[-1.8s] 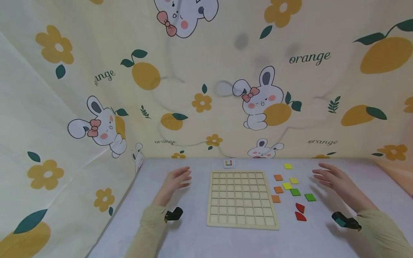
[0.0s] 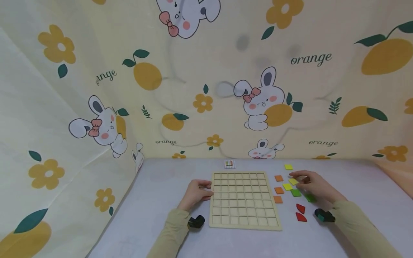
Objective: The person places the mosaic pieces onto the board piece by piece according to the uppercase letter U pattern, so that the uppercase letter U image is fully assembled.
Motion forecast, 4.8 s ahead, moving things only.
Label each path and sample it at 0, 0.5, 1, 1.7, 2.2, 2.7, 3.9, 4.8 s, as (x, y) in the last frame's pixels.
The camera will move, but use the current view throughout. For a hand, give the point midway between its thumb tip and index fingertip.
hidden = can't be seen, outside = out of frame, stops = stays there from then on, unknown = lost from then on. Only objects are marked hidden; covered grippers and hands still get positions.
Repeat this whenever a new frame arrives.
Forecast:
pale yellow square tile: (294, 181) (293, 182) (288, 179) (249, 170) (232, 178) (225, 181) stops
right hand: (295, 181) (295, 182) (291, 180) (253, 171) (235, 178) (229, 181) (229, 181) (264, 178)

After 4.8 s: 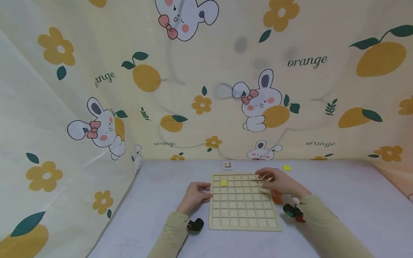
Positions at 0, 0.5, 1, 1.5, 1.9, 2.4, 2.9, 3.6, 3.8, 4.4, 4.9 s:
yellow square tile: (285, 187) (285, 187) (285, 188) (286, 188) (287, 188) (276, 180) (248, 177) (229, 186) (226, 189) stops
right hand: (262, 179) (282, 183) (285, 187) (288, 188) (288, 189) (278, 181) (250, 176) (231, 186) (229, 187) stops

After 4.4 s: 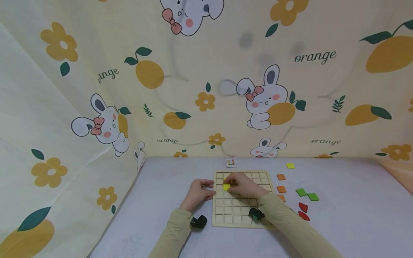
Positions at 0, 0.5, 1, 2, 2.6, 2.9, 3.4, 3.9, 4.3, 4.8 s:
yellow square tile: (290, 166) (290, 166) (290, 166) (290, 166) (291, 166) (290, 168) (291, 172) (292, 174) (282, 172) (257, 174)
right hand: (229, 186) (230, 185) (245, 174) (285, 165) (293, 167) (292, 169) (293, 173) (294, 173) (284, 172) (260, 175)

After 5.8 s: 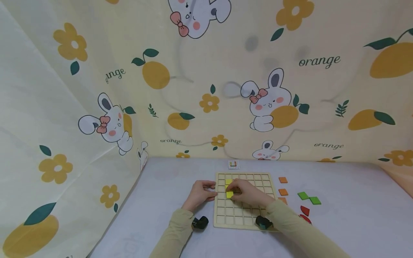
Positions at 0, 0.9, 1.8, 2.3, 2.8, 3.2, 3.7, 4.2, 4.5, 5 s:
red quarter-circle tile: (305, 210) (305, 210) (305, 210) (305, 210) (305, 210) (305, 210) (305, 209) (304, 207) (294, 199) (264, 192)
right hand: (232, 194) (231, 194) (264, 192) (297, 202) (311, 209) (309, 211) (307, 211) (306, 208) (296, 199) (267, 192)

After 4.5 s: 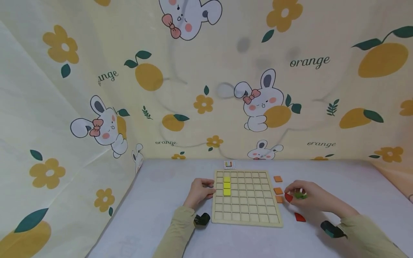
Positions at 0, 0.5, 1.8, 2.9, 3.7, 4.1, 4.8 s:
red quarter-circle tile: (288, 197) (259, 191) (229, 198) stops
right hand: (290, 197) (262, 191) (231, 199) (230, 198) (231, 198) (231, 198) (240, 195)

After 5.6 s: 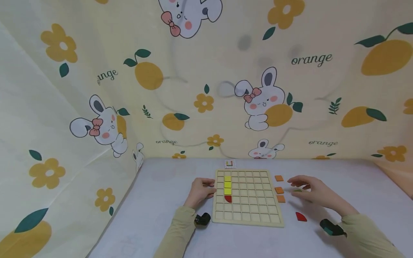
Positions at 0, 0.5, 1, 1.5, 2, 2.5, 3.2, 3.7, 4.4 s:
green square tile: (309, 198) (309, 198) (309, 198) (311, 200) (311, 201) (306, 196) (266, 189) (246, 194) (237, 200)
right hand: (292, 187) (310, 196) (309, 198) (313, 199) (313, 200) (308, 196) (269, 188) (249, 193) (239, 199)

